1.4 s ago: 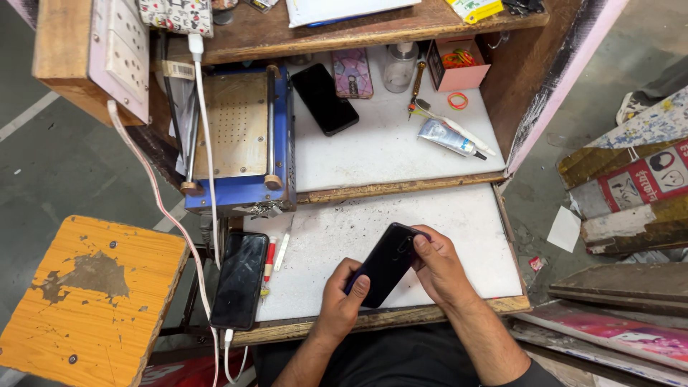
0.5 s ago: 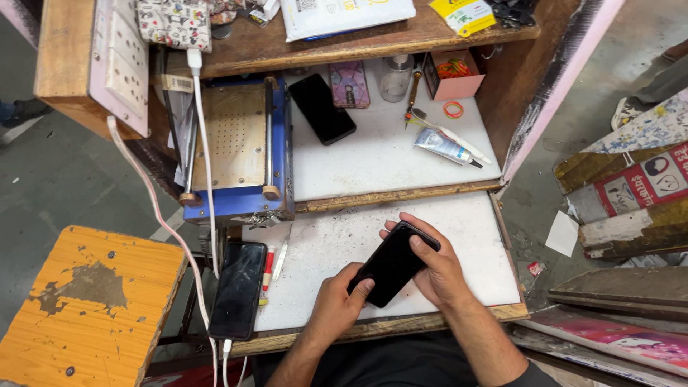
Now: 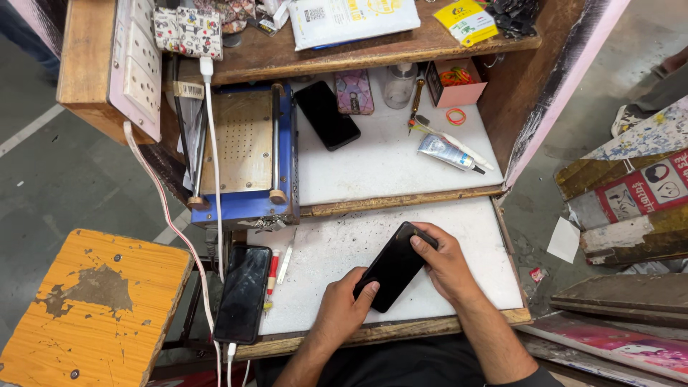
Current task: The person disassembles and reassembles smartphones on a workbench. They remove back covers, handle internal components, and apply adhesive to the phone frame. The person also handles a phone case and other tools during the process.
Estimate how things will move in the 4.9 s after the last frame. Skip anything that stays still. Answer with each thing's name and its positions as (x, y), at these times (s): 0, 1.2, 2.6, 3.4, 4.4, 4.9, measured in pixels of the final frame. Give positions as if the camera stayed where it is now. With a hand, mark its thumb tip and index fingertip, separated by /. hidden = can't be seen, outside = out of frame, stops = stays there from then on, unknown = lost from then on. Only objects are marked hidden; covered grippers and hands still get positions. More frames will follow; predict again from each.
dark smartphone with purple-black back: (394, 266) (405, 256) (394, 265) (394, 265) (394, 265) (412, 249)
white LCD package box: (355, 20) (379, 53) (339, 232) (361, 319) (373, 196) hidden
green rubber band: hidden hidden hidden (398, 257) (377, 199) hidden
left hand: (378, 283)/(375, 276) (341, 106)/(335, 80) (339, 237)/(323, 213) (370, 283)/(377, 269) (363, 207)/(364, 199) (331, 30)/(331, 24)
right hand: (414, 239)/(406, 228) (409, 236)/(402, 224) (458, 110)/(460, 102) (427, 228)/(413, 249) (430, 214)/(431, 189) (417, 216)/(411, 212)

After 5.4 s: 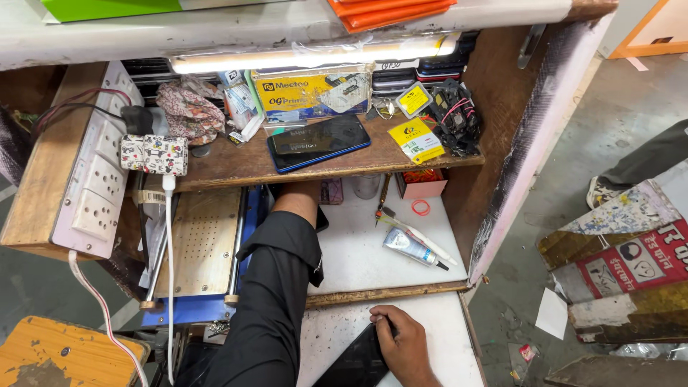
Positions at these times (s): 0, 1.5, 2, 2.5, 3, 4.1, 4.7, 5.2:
dark smartphone with purple-black back: (357, 360) outside outside outside outside outside outside outside
red rubber band: (420, 206) hidden hidden hidden (403, 306) (411, 290) stops
left hand: (307, 123)/(309, 117) outside/(351, 360) outside/(348, 361) outside/(347, 361) (358, 383)/(347, 359) (328, 365)/(326, 349) (320, 362)/(316, 336) (249, 386)/(223, 376)
right hand: (381, 318)/(375, 310) (416, 218)/(414, 210) (416, 212)/(415, 201) (413, 238)/(416, 237) (392, 310)/(396, 302) (389, 350)/(391, 340) (337, 378)/(331, 363) (333, 366)/(322, 334)

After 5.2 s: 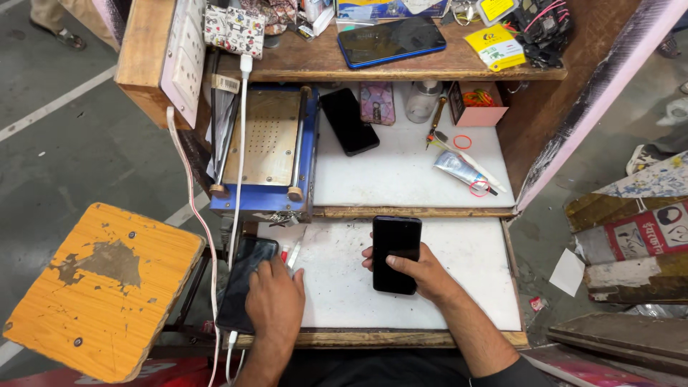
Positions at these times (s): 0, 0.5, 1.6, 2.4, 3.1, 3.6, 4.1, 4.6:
dark smartphone with purple-black back: (396, 255) (396, 262) (410, 252) (415, 251) (416, 239) (417, 255) (405, 232) (384, 235)
pink patterned phone case: (377, 103) (377, 103) (392, 144) (380, 235) (388, 230) (401, 244) (378, 232) (391, 257)
silver tweezers: (294, 255) (329, 244) (498, 169) stops
left hand: (302, 276)/(279, 264) (322, 264)/(315, 260) (388, 179)/(390, 176) (364, 230)/(364, 216) (384, 223)/(381, 213) (411, 245)/(409, 223) (387, 262)/(368, 230) (370, 257)/(358, 226)
right hand: (387, 260)/(374, 237) (390, 274)/(372, 259) (410, 256)/(392, 234) (413, 252)/(398, 234) (424, 222)/(421, 216) (449, 217)/(424, 206) (457, 213)/(437, 196) (427, 220)/(416, 206)

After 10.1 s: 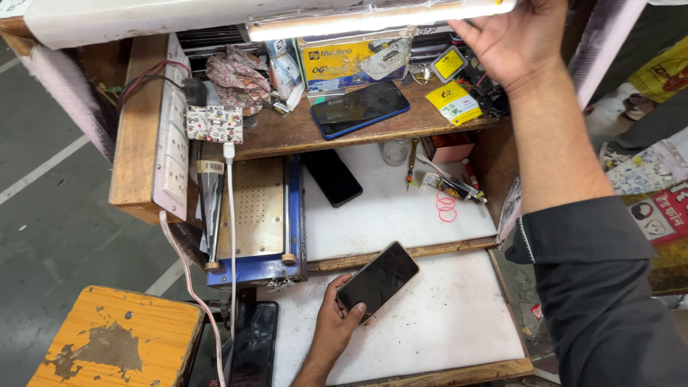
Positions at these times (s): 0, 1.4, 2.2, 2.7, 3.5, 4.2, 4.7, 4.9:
dark smartphone with purple-black back: (377, 283) (363, 136) (345, 217) (352, 186) (355, 104) (359, 116) stops
blue smartphone: (360, 110) (360, 110) (360, 110) (356, 123) (494, 34) (417, 67) hidden hidden
black smartphone in cream case: hidden (439, 305) (436, 308) (436, 308) (436, 308) (436, 308) (430, 301) (420, 310)
left hand: (364, 306)/(351, 278) (349, 168)/(336, 143) (340, 236)/(333, 213) (366, 215)/(339, 201) (349, 128)/(314, 97) (388, 43)/(399, 37) outside outside
right hand: outside (479, 309)/(468, 294) (469, 238)/(471, 215) (383, 134)/(353, 100) (505, 62)/(512, 21) (465, 128)/(457, 105) (433, 328)/(424, 293) (422, 334)/(415, 303)

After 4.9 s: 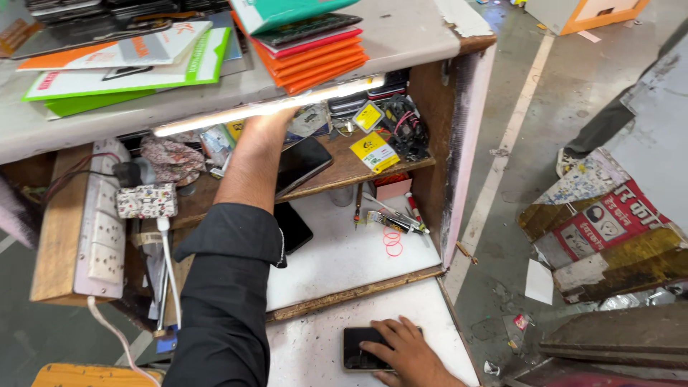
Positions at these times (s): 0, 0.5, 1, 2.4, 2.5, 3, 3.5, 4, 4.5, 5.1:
black smartphone in cream case: (376, 349) (371, 353) (368, 351) (352, 359) (342, 369) (330, 371) (338, 369) (338, 368) (333, 362) (335, 369)
left hand: (301, 47)/(298, 31) (325, 62)/(321, 41) (323, 92)/(324, 75) (344, 366)/(335, 322) (334, 379)/(326, 340) (305, 386)/(298, 364) (309, 384)/(303, 365) (321, 386)/(314, 357) (345, 382)/(314, 342) outside/(314, 349)
right hand: (376, 376)/(365, 345) (368, 368)/(362, 347) (370, 360)/(361, 348) outside/(356, 352) outside/(343, 356) (366, 353)/(355, 336) (373, 355)/(361, 341) (371, 348)/(360, 339) (362, 377)/(351, 349) (369, 375)/(354, 353)

